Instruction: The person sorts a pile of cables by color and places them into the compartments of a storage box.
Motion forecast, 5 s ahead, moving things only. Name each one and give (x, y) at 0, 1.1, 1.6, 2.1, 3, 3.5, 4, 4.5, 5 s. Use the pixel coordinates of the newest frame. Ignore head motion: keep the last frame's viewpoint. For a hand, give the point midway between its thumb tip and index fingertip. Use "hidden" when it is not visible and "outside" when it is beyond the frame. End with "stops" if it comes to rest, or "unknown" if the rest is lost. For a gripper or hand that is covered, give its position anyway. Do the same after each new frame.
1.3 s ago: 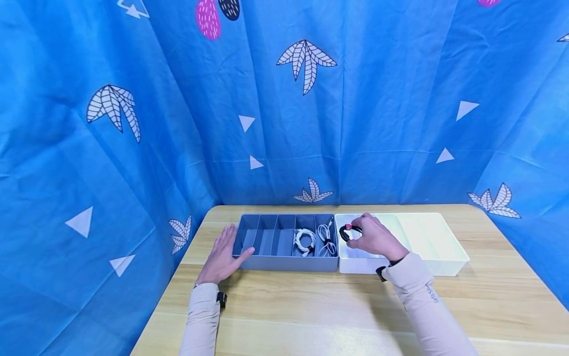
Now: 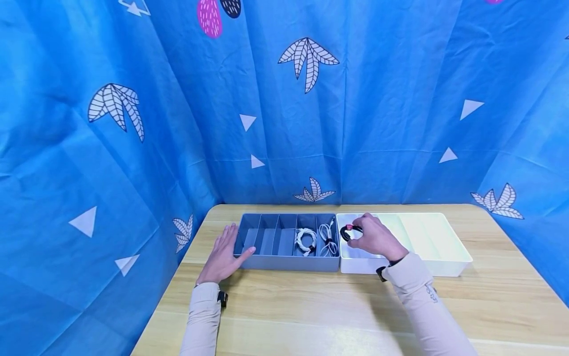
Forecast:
black coiled cable: (351, 232) (356, 251) stops
right hand: (348, 237) (352, 233) (356, 233) (362, 233) (377, 238) (386, 243) (393, 249) (403, 256) (412, 264)

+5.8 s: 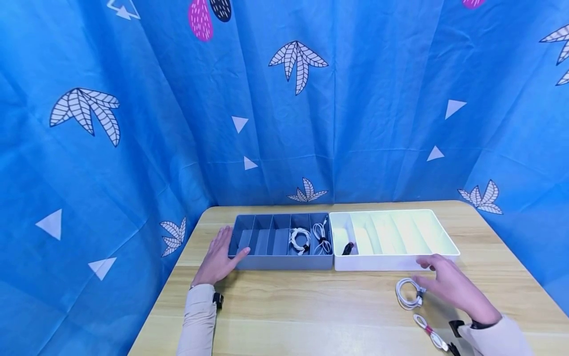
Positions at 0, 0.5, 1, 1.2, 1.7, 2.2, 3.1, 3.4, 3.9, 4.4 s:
right hand: (411, 271) (412, 278) (411, 284) (410, 287) (405, 292) (405, 295) (401, 294) (402, 294) (405, 294) (407, 292)

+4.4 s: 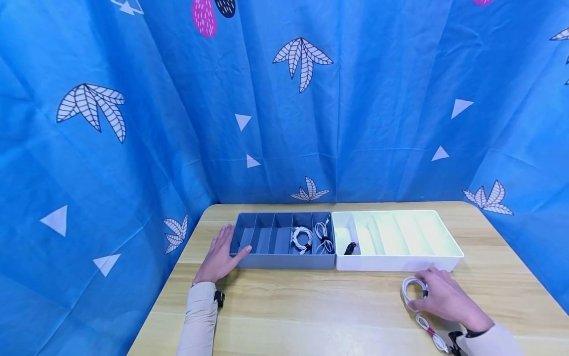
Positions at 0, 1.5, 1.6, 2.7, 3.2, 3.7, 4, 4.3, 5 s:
white coiled cable with black tie: (414, 292) (413, 283) (414, 283) (406, 275) (402, 273) (399, 270) (397, 269) (395, 267) (389, 261)
right hand: (409, 293) (407, 284) (407, 283) (400, 277) (396, 274) (392, 270) (391, 269) (389, 267) (383, 262)

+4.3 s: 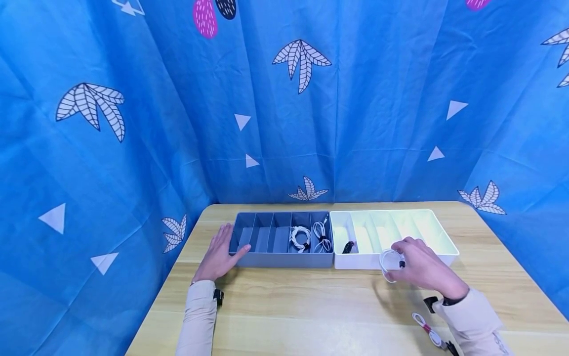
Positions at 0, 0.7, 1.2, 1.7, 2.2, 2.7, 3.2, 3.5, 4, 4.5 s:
white coiled cable with black tie: (392, 265) (386, 259) (382, 255) (375, 249) (371, 245) (365, 242) (358, 238) (353, 236) (348, 236) (342, 234)
right hand: (387, 265) (381, 260) (376, 256) (368, 251) (365, 249) (360, 244) (352, 240) (349, 238) (343, 236) (336, 235)

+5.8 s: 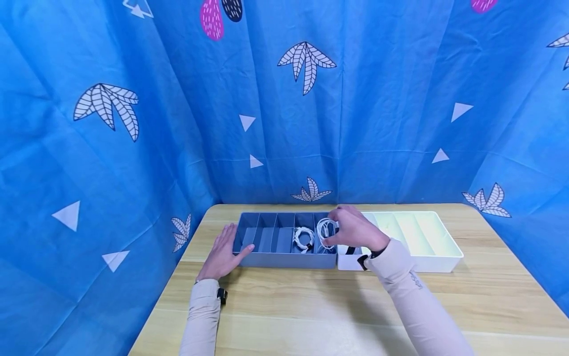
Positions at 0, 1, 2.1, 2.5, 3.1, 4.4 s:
white coiled cable with black tie: (327, 231) (315, 231) (302, 230) (298, 230) (292, 233) (282, 234)
right hand: (323, 234) (315, 236) (301, 237) (298, 234) (292, 238) (280, 239)

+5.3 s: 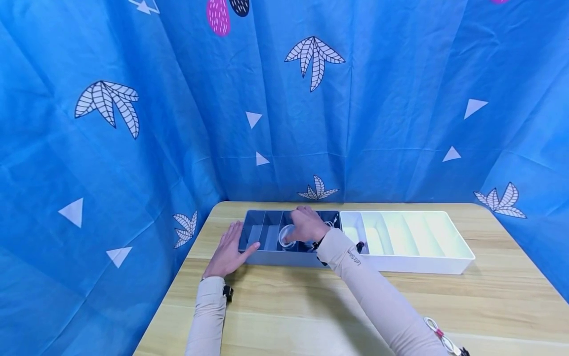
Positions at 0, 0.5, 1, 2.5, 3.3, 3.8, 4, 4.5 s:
right hand: (285, 238) (287, 234) (299, 229) (382, 241) (427, 266) (444, 289) (452, 301) (462, 329)

